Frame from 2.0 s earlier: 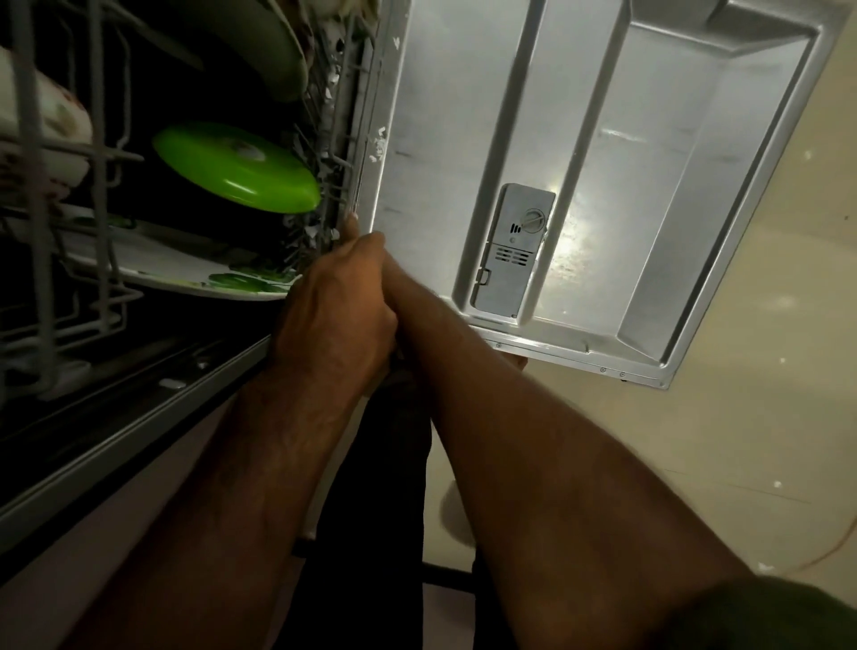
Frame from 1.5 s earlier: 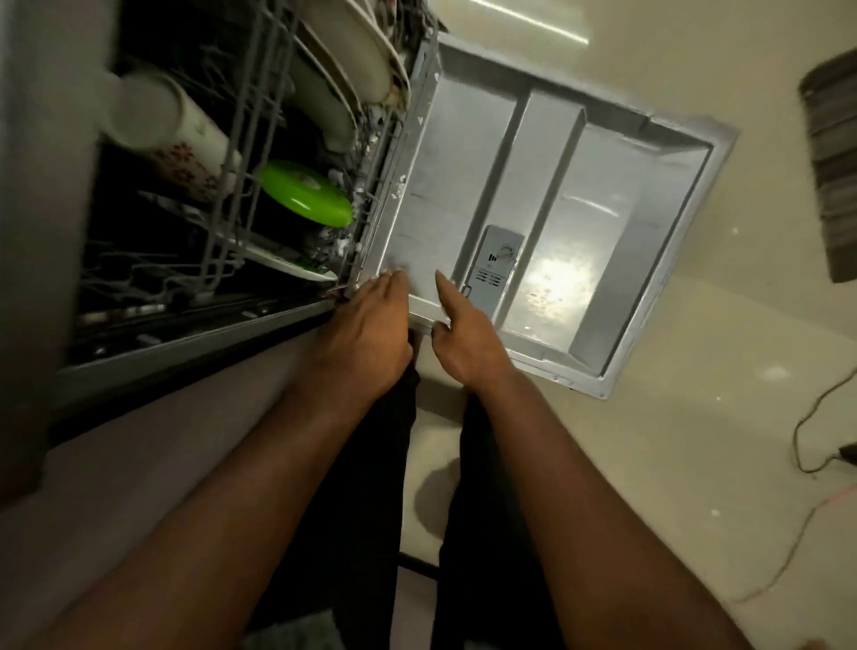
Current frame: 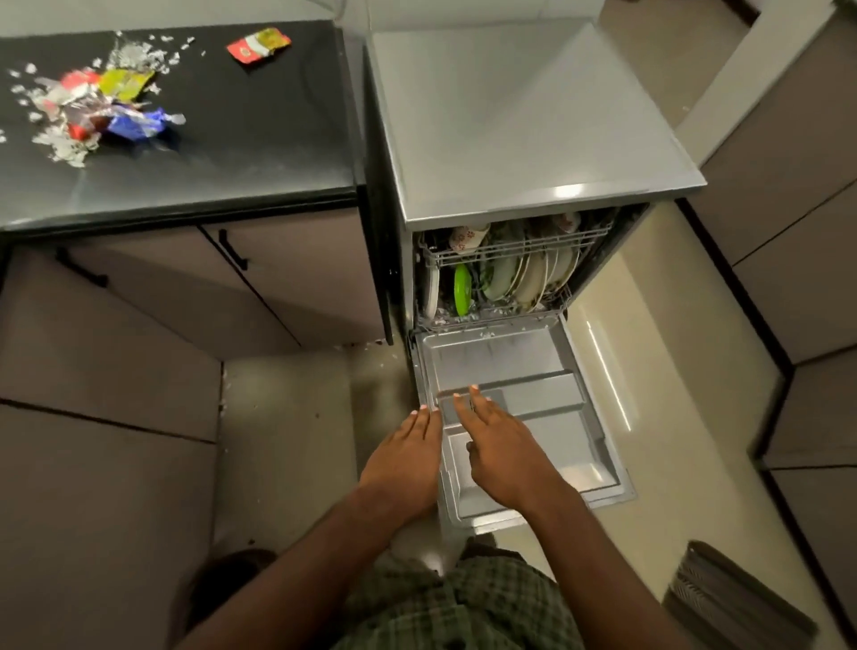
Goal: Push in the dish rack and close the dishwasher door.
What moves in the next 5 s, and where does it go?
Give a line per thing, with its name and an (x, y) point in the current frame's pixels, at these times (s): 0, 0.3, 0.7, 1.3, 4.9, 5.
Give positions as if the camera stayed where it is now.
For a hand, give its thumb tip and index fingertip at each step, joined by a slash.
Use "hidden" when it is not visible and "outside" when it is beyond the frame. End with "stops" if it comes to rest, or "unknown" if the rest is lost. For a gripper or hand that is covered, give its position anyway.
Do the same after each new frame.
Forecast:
left hand: (437, 450)/(434, 393) (509, 499)/(491, 430) (583, 502)/(547, 435) (532, 491)/(518, 492) unknown
right hand: (473, 443)/(458, 386) (535, 466)/(508, 416) (598, 468)/(560, 421) (563, 477)/(559, 477) unknown

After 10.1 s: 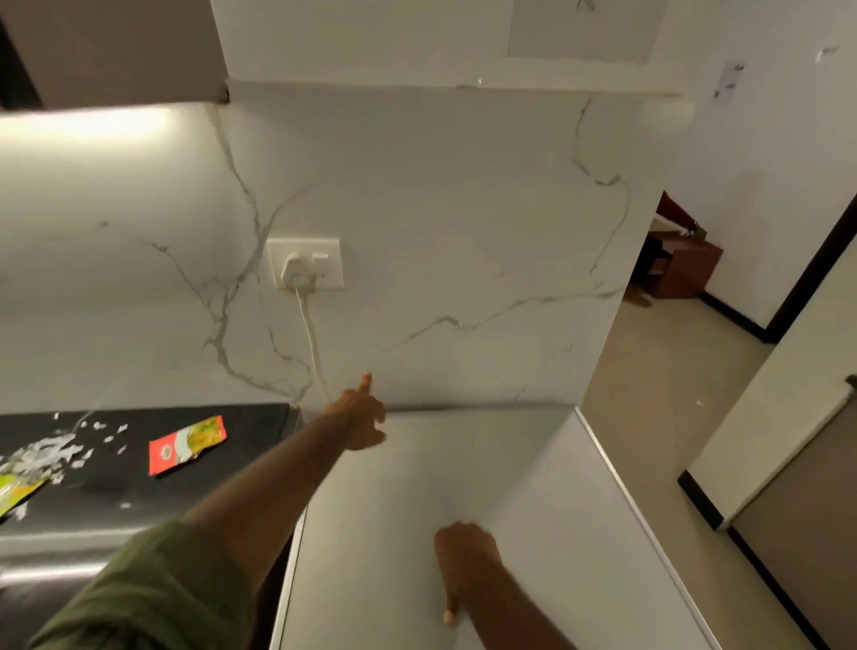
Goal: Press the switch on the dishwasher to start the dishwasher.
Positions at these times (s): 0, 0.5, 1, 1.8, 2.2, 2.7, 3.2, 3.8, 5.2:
left hand: (385, 435)/(383, 418) (416, 609)/(402, 543) outside/(394, 635) outside outside outside outside outside outside
right hand: (456, 565)/(454, 551) (446, 615)/(452, 552) outside/(451, 602) outside outside outside outside outside outside

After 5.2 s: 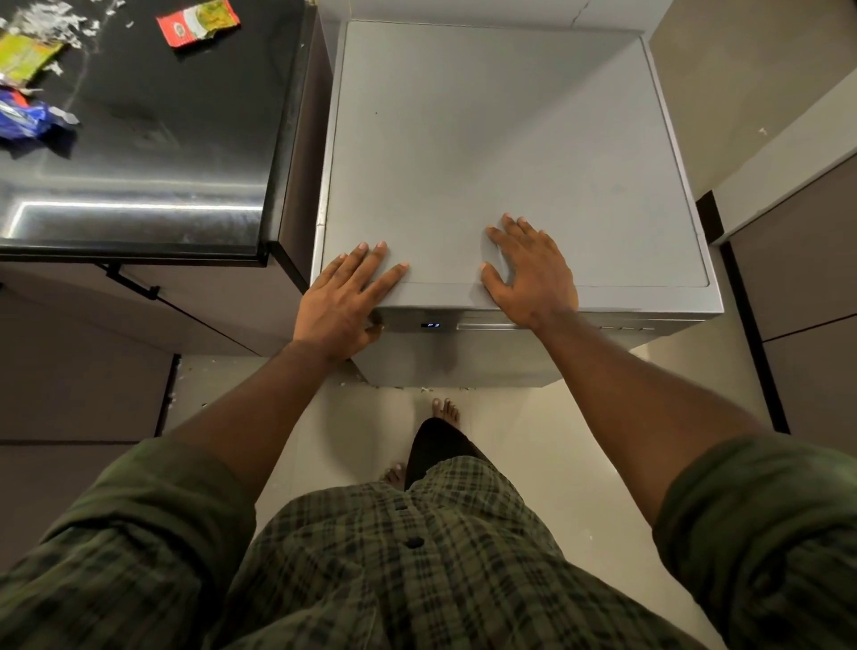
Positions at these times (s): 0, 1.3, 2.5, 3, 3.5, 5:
left hand: (378, 325)/(397, 259) (471, 248)/(429, 213) (488, 251)/(438, 213) (490, 260)/(458, 210) (467, 262)/(472, 221) (467, 259)/(468, 222)
right hand: (487, 264)/(495, 228) (635, 333)/(626, 252) (652, 327)/(641, 253) (621, 293)/(643, 246) (626, 286)/(640, 250) (625, 284)/(642, 250)

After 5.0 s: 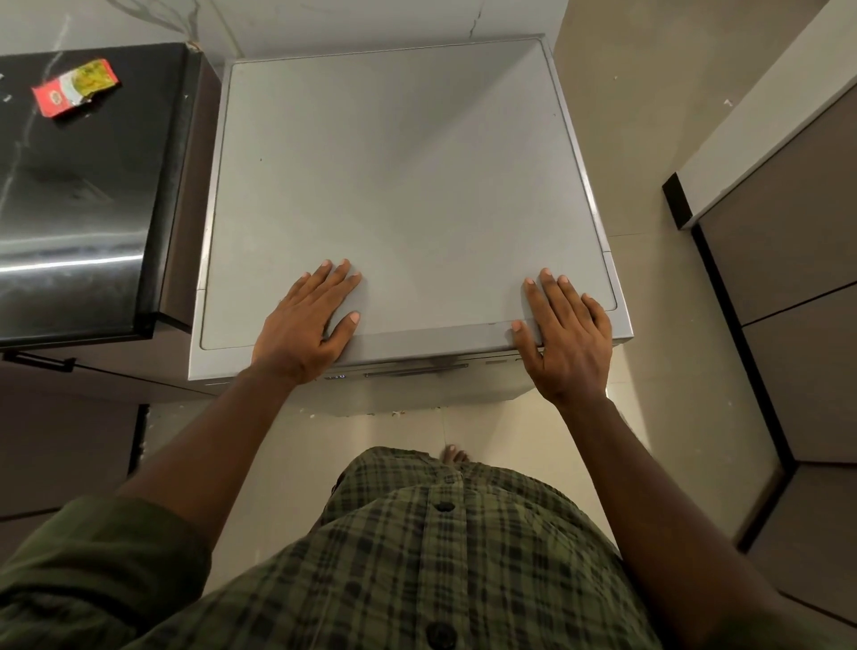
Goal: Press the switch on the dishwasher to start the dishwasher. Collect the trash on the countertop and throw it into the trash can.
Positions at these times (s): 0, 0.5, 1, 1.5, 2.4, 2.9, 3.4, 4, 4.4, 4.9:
left hand: (351, 311)/(352, 270) (338, 307)/(346, 276) (335, 304)/(344, 275) (331, 306)/(341, 274) (97, 304)/(82, 276) (45, 366)/(18, 302) outside/(26, 312) outside outside outside
right hand: (523, 318)/(540, 279) (530, 317)/(534, 280) (533, 322)/(535, 283) (529, 316)/(531, 278) (180, 334)/(205, 279) (31, 351)/(62, 292) outside/(21, 266) outside outside outside

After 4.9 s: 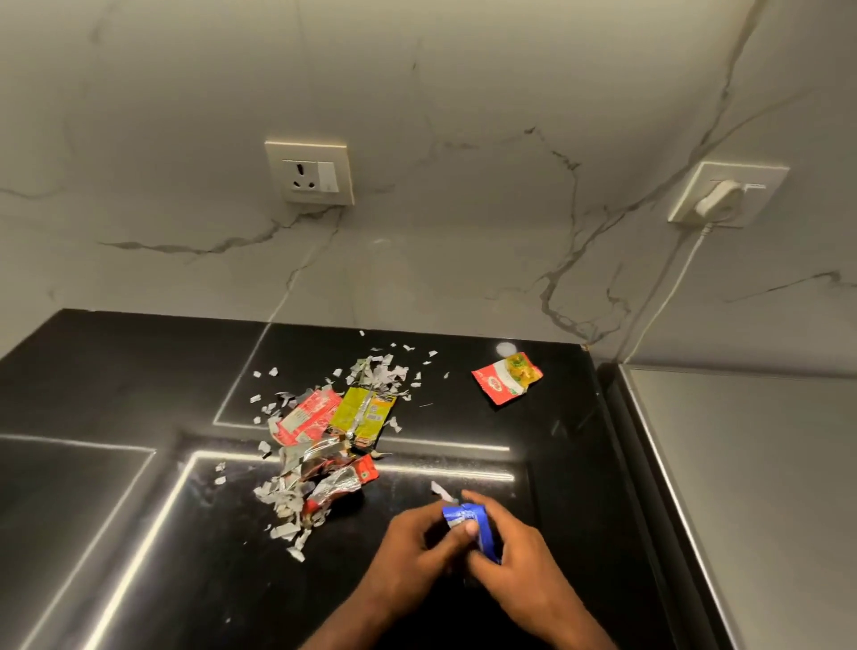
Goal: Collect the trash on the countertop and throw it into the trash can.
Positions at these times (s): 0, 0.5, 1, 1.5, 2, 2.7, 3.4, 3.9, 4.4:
blue wrapper: (471, 525) (477, 520) (483, 520) (479, 493) (420, 521) (376, 517) (294, 543) (198, 570) (171, 575)
yellow-green wrapper: (363, 414) (361, 404) (415, 477) (448, 482) (398, 499) (354, 506) (271, 540) (194, 554) (164, 598)
red, white and yellow sachet: (508, 378) (508, 378) (508, 378) (508, 378) (508, 378) (512, 374) (409, 457) (236, 525) (213, 545)
silver and brown foil wrapper: (316, 454) (316, 454) (316, 454) (316, 454) (316, 454) (316, 454) (316, 454) (181, 487) (191, 491)
red and silver foil wrapper: (340, 484) (340, 484) (340, 484) (340, 484) (340, 484) (340, 484) hidden hidden (307, 497)
left hand: (473, 524)/(479, 519) (405, 440)/(385, 398) (412, 480)/(383, 441) (438, 477)/(435, 483) (422, 517)/(418, 502) (370, 513)/(374, 503) (285, 534)/(290, 527) (177, 559)/(220, 535) (155, 580)/(177, 563)
right hand: (466, 551)/(458, 492) (459, 528)/(458, 519) (464, 522)/(463, 511) (464, 495)/(458, 490) (415, 550)/(428, 515) (466, 404)/(483, 373) (381, 512)/(374, 506) (253, 539)/(248, 529) (309, 543)/(303, 518)

